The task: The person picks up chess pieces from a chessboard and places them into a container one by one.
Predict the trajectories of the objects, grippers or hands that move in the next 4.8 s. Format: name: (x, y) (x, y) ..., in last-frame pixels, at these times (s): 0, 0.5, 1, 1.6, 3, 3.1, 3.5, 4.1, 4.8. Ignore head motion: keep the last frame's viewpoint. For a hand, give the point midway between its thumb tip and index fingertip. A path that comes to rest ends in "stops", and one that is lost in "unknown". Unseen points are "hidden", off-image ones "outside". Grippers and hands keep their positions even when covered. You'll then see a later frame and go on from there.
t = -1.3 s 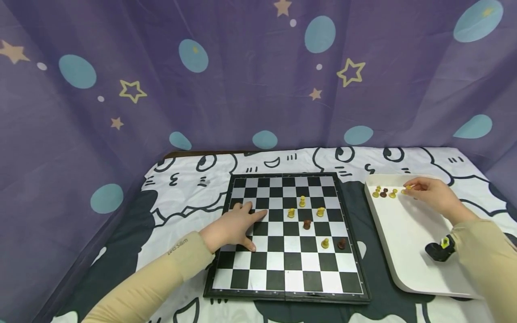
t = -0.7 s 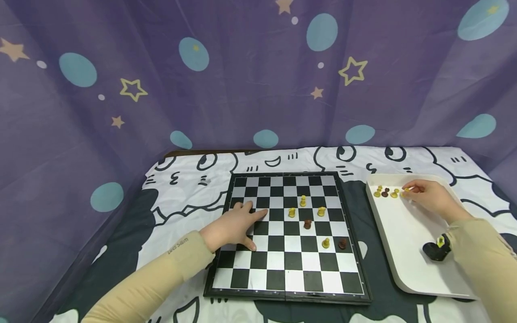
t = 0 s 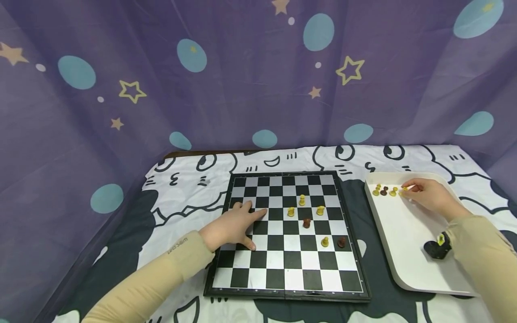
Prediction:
right hand: (397, 191) (399, 188) (393, 186) (381, 188) (325, 193) (322, 195) (315, 203) (312, 211) (313, 212)

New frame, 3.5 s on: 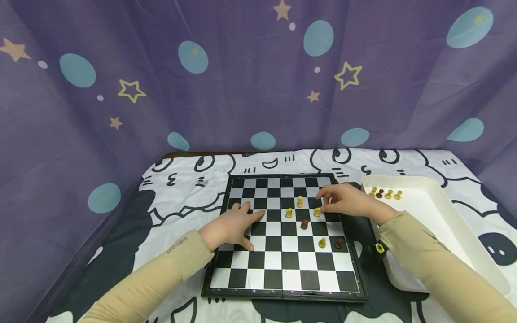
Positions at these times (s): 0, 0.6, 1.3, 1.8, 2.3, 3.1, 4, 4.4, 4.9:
yellow chess pawn: (317, 212) (318, 212) (317, 212) (319, 204) (332, 197) (369, 186) (410, 181) (410, 189) (408, 195)
right hand: (313, 204) (310, 212) (310, 213) (312, 206) (327, 199) (363, 188) (401, 181) (403, 188) (403, 193)

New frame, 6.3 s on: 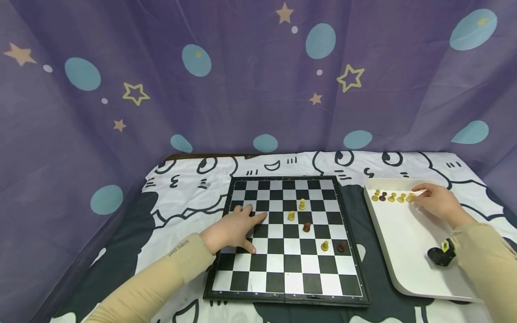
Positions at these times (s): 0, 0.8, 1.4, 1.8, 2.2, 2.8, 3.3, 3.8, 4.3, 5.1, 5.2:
right hand: (407, 196) (401, 190) (383, 190) (373, 191) (357, 190) (328, 191) (308, 195) (299, 199) (297, 201) stops

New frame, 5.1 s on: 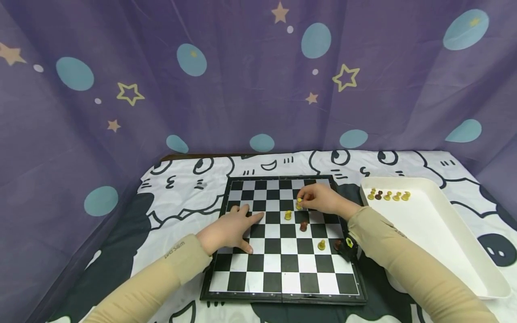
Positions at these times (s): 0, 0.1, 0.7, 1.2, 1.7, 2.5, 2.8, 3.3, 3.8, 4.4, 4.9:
yellow chess pawn: (299, 204) (299, 204) (299, 203) (301, 198) (307, 201) (332, 204) (345, 199) (365, 191) (379, 195) (375, 201) (374, 204)
right hand: (293, 203) (293, 204) (293, 202) (294, 200) (300, 202) (326, 205) (340, 200) (361, 192) (374, 196) (370, 202) (369, 204)

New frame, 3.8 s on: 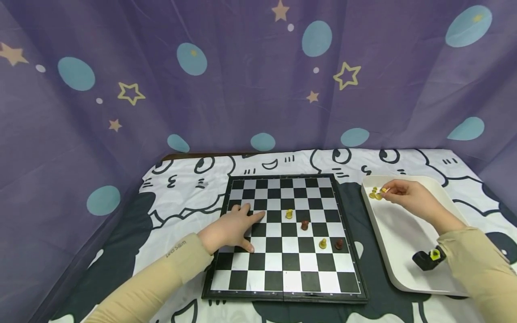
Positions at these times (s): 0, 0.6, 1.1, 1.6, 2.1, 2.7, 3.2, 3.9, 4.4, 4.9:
yellow chess pawn: (380, 194) (376, 200) (375, 202) stops
right hand: (375, 194) (371, 201) (371, 202) (369, 202) (373, 200) (371, 194) (363, 192) (337, 201) (322, 216) (317, 232)

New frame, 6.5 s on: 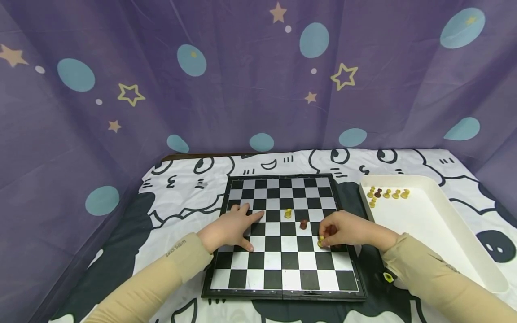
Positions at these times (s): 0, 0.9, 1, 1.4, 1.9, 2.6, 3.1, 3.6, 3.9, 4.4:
yellow chess pawn: (321, 240) (319, 229) (319, 227) (323, 218) (338, 203) (372, 191) (384, 194) (383, 199) (381, 203) (380, 203)
right hand: (316, 245) (315, 231) (315, 230) (319, 222) (333, 207) (366, 193) (378, 197) (377, 200) (376, 203) (374, 204)

